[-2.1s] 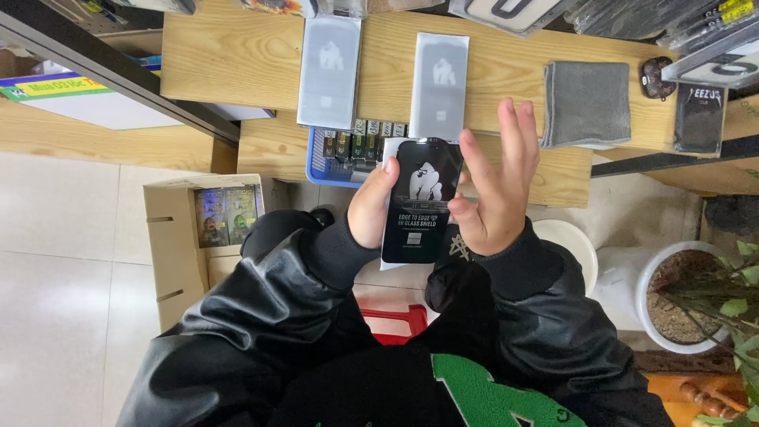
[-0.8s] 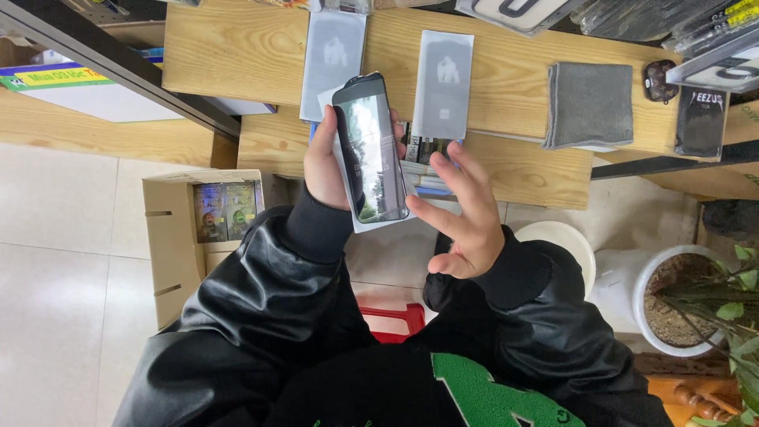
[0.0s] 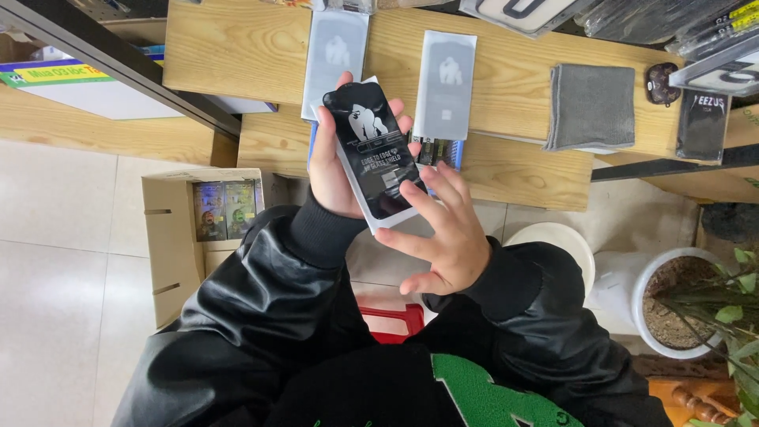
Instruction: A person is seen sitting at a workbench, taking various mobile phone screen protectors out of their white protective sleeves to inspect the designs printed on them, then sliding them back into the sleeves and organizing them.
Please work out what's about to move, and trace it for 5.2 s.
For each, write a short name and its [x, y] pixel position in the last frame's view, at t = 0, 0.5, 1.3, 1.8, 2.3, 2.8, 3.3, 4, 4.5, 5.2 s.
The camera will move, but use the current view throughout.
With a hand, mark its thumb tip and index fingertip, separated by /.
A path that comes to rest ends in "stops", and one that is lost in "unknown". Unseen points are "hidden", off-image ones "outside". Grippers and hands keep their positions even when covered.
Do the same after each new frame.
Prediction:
black gorilla-print screen protector: [375, 149] [371, 150] [370, 151] [388, 158] [416, 183] [434, 203] [438, 195] [469, 187] [488, 185] [479, 189]
white protective sleeve: [372, 157] [373, 159] [372, 159] [375, 168] [395, 183] [412, 199] [423, 179] [410, 183] stops
left hand: [322, 109]/[350, 79] [313, 110]/[346, 73] [312, 108]/[348, 77] [347, 114]/[368, 89] [411, 151]/[419, 108] [452, 218]/[460, 138] [462, 215]/[446, 120] [412, 159]/[422, 109] [432, 168]/[449, 160] [430, 162]/[432, 184]
right hand: [410, 295]/[377, 235] [423, 269]/[398, 213] [428, 270]/[404, 211] [421, 283]/[391, 225] [436, 259]/[409, 204] [456, 240]/[436, 182] [458, 199]/[475, 129] [522, 161]/[453, 124] [552, 159]/[463, 161] [527, 177]/[460, 166]

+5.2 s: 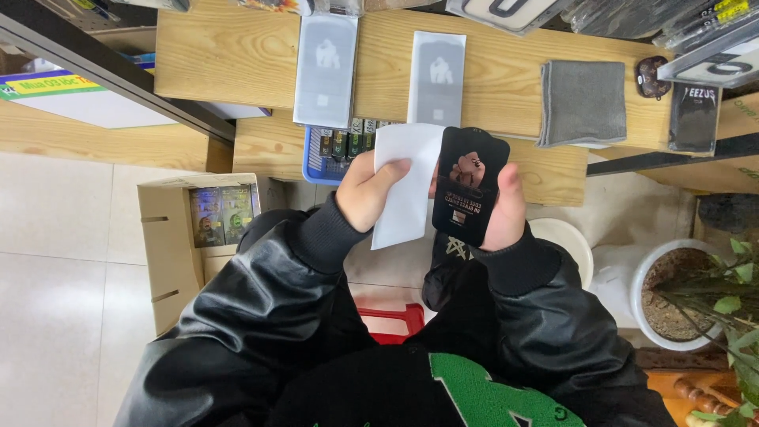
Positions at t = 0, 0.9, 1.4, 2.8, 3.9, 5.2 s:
black gorilla-print screen protector: [470, 186] [470, 183] [478, 183] [470, 186] [472, 182] [525, 155]
white protective sleeve: [403, 185] [404, 186] [394, 190] [406, 190] [408, 186] [413, 162]
left hand: [419, 161]/[422, 183] [422, 161]/[424, 182] [425, 166]/[438, 162] [421, 169]/[427, 180] [417, 166]/[417, 180] [396, 155]/[417, 147]
right hand: [517, 173]/[450, 164] [513, 155]/[464, 147] [527, 148]/[451, 147] [514, 170]/[456, 154] [510, 146]/[455, 135] [586, 165]/[582, 124]

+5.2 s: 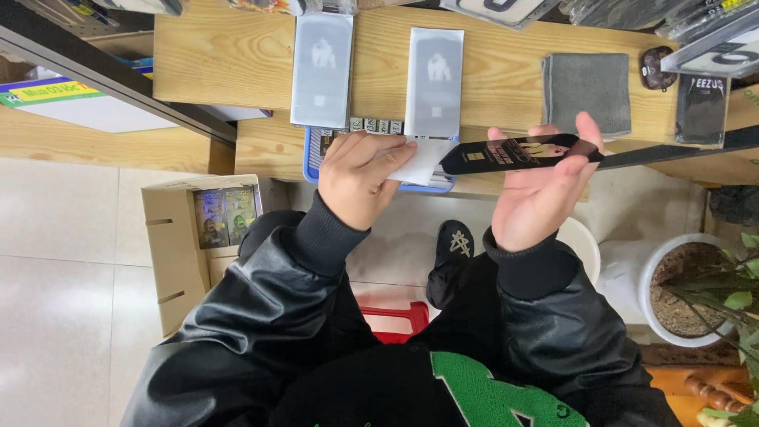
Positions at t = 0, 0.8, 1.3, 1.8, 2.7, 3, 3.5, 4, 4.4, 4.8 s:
black gorilla-print screen protector: [522, 153] [431, 180] [423, 193] [396, 171] [425, 209] [422, 211] [414, 220] [383, 188] [402, 152] [392, 113]
white protective sleeve: [409, 161] [424, 190] [423, 194] [396, 171] [425, 208] [422, 211] [414, 220] [383, 188] [402, 152] [392, 113]
left hand: [392, 155]/[413, 147] [429, 179]/[426, 187] [431, 177]/[427, 179] [371, 135]/[382, 154] [430, 175]/[421, 180] [439, 179]/[426, 185] [430, 174]/[416, 196] [355, 118]/[362, 148] [346, 107]/[366, 116] [382, 123]/[374, 108]
right hand: [583, 163]/[580, 120] [429, 187]/[450, 134] [429, 183]/[441, 158] [391, 223]/[387, 233] [431, 185]/[422, 198] [463, 163]/[449, 176] [448, 166]/[444, 191] [393, 220]/[391, 236] [419, 184]/[413, 203] [412, 194]/[413, 210]

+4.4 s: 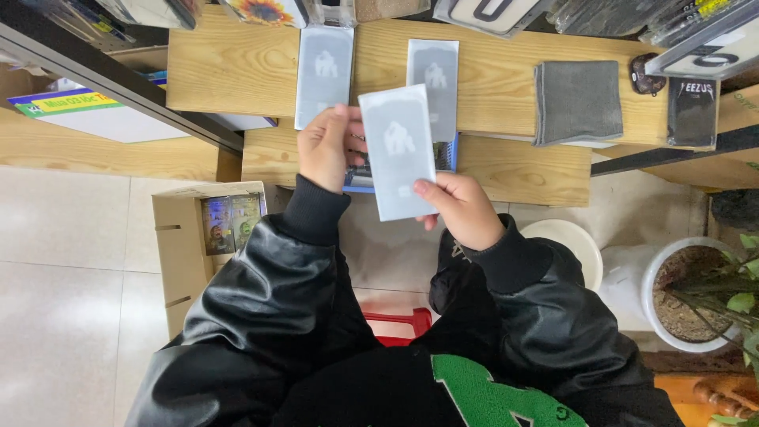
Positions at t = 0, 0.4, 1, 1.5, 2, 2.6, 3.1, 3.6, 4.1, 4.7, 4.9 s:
black gorilla-print screen protector: [400, 153] [391, 118] [322, 79] stops
white protective sleeve: [400, 153] [391, 118] [322, 79] stops
black gorilla-print screen protector: [433, 90] [433, 90] [433, 90] [433, 90] [433, 90] [435, 85] [446, 88] [443, 91] [448, 96] [380, 182] [386, 192]
white protective sleeve: [433, 90] [433, 90] [433, 90] [433, 90] [433, 90] [435, 85] [446, 88] [443, 91] [448, 96] [380, 182] [386, 192]
left hand: [347, 113]/[366, 121] [382, 128]/[374, 114] [305, 95]/[307, 72] [316, 102]/[312, 79] [351, 108]/[310, 82] [377, 120]/[349, 72] [440, 186]/[431, 166] [446, 200]/[440, 181] [425, 174]/[422, 176] [360, 133]/[412, 107] [368, 143]/[428, 124]
right hand: [417, 184]/[412, 203] [411, 194]/[412, 210] [403, 205]/[399, 211] [402, 207]/[396, 211] [442, 119]/[460, 101] [422, 124]/[464, 74] [454, 111]/[462, 115] [452, 113]/[458, 121] [465, 117]/[462, 125] [401, 229]/[391, 231] [407, 267]/[389, 262]

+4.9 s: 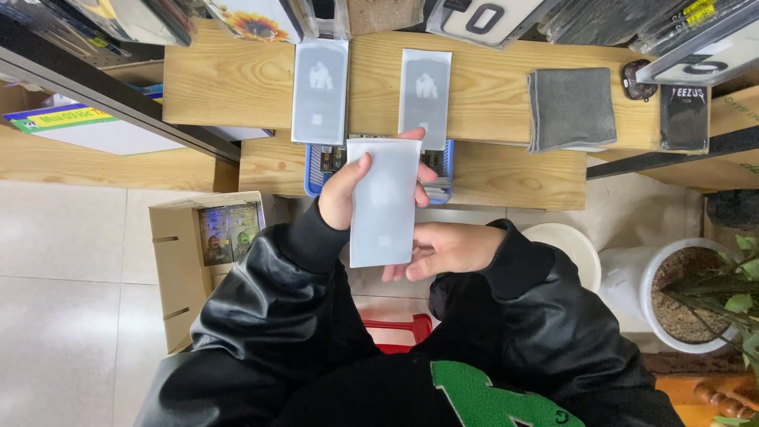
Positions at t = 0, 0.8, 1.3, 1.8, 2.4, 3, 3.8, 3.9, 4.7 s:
black gorilla-print screen protector: [383, 202] [397, 181] [387, 157] [441, 230] [526, 166] [433, 233] [405, 200] [406, 201] [395, 192]
white protective sleeve: [383, 202] [398, 196] [386, 175] [435, 248] [441, 266] [426, 238] [404, 198] [405, 199] [391, 191]
left hand: [364, 155]/[423, 133] [405, 204]/[443, 173] [405, 186]/[406, 159] [452, 271]/[470, 244] [452, 274]/[476, 255] [415, 186]/[478, 219] [375, 157]/[437, 173] [378, 158]/[439, 174] [359, 141]/[421, 144]
right hand: [406, 276]/[387, 271] [394, 236]/[395, 226] [437, 177]/[429, 178] [487, 197]/[444, 155] [597, 128]/[558, 100] [487, 169]/[448, 145] [433, 212]/[445, 127] [431, 213]/[437, 133] [400, 270]/[376, 213]

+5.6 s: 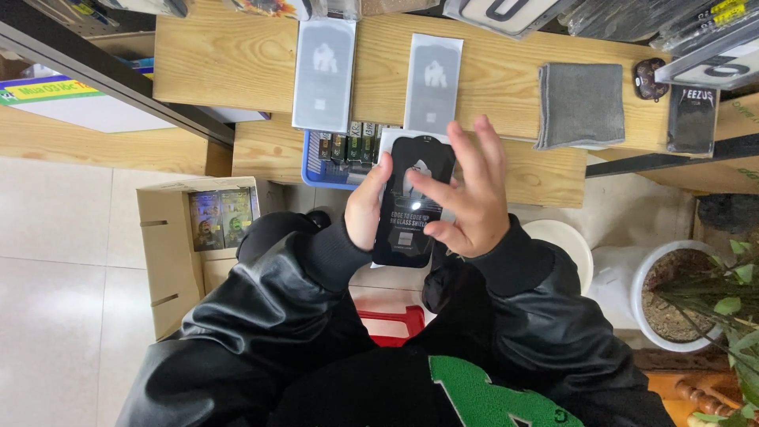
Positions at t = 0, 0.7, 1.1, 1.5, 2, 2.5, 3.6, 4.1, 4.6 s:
black gorilla-print screen protector: [413, 200] [392, 176] [406, 191] [418, 209] [391, 176] [395, 174] [421, 212] [427, 216] [415, 199]
white protective sleeve: [410, 197] [387, 171] [403, 187] [416, 205] [387, 171] [391, 172] [413, 208] [418, 211] [407, 198]
left hand: [385, 147]/[438, 151] [353, 121]/[423, 139] [373, 128]/[433, 142] [397, 160]/[445, 168] [351, 121]/[419, 141] [364, 115]/[424, 142] [413, 169]/[440, 173] [416, 171]/[454, 175] [390, 155]/[446, 167]
right hand: [427, 234]/[408, 177] [389, 302]/[357, 255] [403, 261]/[376, 213] [446, 209]/[430, 149] [382, 302]/[350, 254] [382, 292]/[352, 251] [424, 236]/[406, 179] [444, 224]/[435, 155] [454, 202]/[457, 130]

